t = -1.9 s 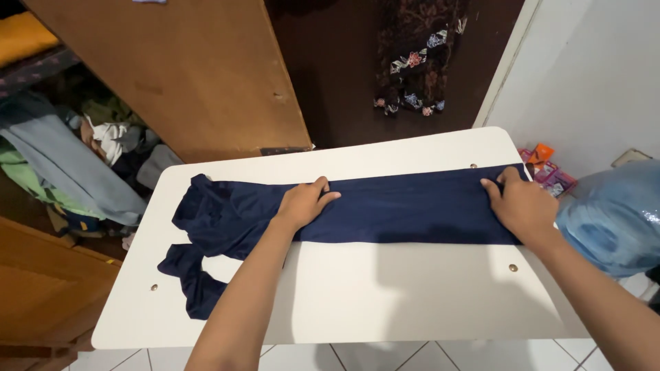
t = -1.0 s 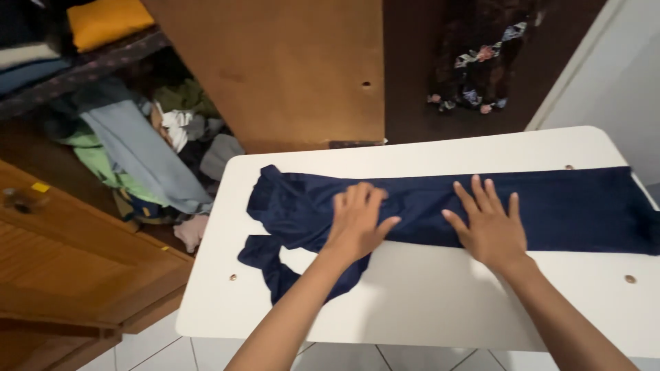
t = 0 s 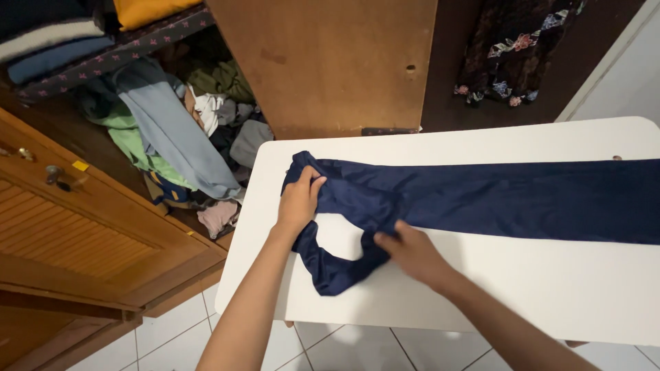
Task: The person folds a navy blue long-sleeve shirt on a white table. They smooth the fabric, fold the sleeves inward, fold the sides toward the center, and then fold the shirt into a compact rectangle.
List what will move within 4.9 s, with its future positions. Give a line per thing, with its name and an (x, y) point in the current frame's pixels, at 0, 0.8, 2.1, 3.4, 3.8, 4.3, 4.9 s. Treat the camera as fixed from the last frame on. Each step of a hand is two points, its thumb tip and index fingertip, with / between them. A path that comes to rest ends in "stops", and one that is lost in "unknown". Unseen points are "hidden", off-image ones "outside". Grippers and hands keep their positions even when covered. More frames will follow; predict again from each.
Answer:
left hand: (325, 179)/(320, 181) (329, 184)/(320, 168) (377, 165)/(376, 165) (381, 167)/(365, 185) (397, 164)/(392, 168) (439, 201)/(437, 177) (434, 201)/(430, 172)
right hand: (377, 240)/(390, 246) (523, 198)/(534, 181) (639, 145)/(633, 156) (650, 199)/outside (658, 203)/outside (525, 202)/(535, 176) outside

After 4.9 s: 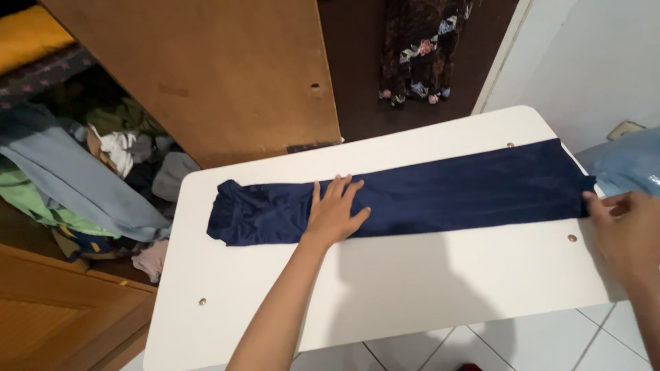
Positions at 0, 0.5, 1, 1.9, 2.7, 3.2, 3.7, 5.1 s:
navy blue long-sleeve shirt: (400, 201) (390, 204) (395, 209) (396, 204) (438, 205) (478, 195) (475, 193) (470, 197)
left hand: (365, 211)/(359, 183) (531, 214)/(533, 187) (509, 198)/(513, 175) (277, 223)/(259, 195) (362, 137)/(368, 167) (386, 188)/(376, 162) (349, 238)/(387, 215) (359, 225)/(347, 216)
right hand: (591, 196)/(606, 210) (603, 200)/(598, 201) (518, 175)/(521, 159) (293, 227)/(306, 193) (402, 163)/(360, 154) (414, 209)/(424, 186) (447, 211)/(457, 186) (389, 185)/(396, 180)

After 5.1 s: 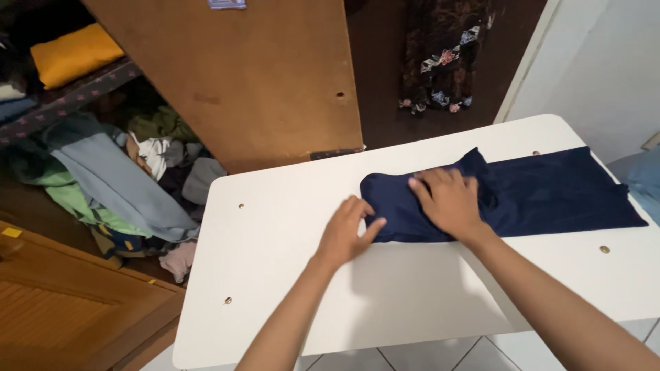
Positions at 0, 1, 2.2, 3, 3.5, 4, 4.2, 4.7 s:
navy blue long-sleeve shirt: (495, 198) (485, 199) (470, 205) (474, 203) (477, 206) (474, 207) (472, 206) (432, 215)
left hand: (382, 224)/(370, 215) (383, 196)/(360, 204) (400, 231)/(395, 223) (399, 244)/(397, 240) (397, 254)/(399, 249) (370, 216)/(334, 209) (370, 216)/(349, 220) (341, 191)/(314, 186)
right hand: (412, 185)/(418, 181) (426, 162)/(426, 160) (431, 207)/(477, 201) (449, 219)/(453, 235) (418, 201)/(431, 174) (408, 207)/(422, 184) (402, 213)/(411, 192) (369, 206)/(360, 192)

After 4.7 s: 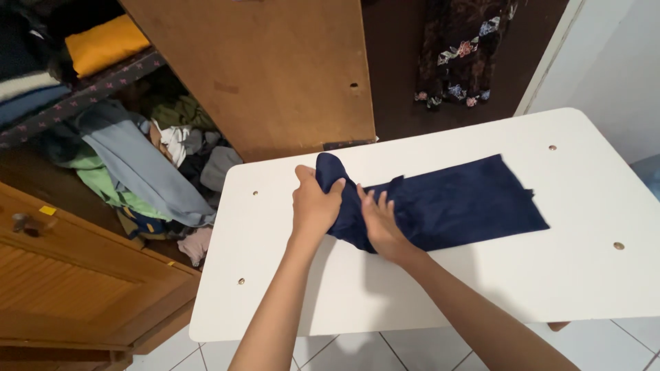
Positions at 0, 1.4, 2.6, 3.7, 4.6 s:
navy blue long-sleeve shirt: (428, 206) (445, 202) (446, 201) (453, 196) (450, 207)
left hand: (340, 181)/(315, 177) (432, 219)/(411, 188) (427, 227)/(413, 190) (433, 163)/(426, 176) (434, 211)/(400, 223)
right hand: (367, 196)/(360, 184) (455, 205)/(463, 161) (410, 203)/(423, 183) (457, 215)/(477, 205) (475, 199)/(496, 214)

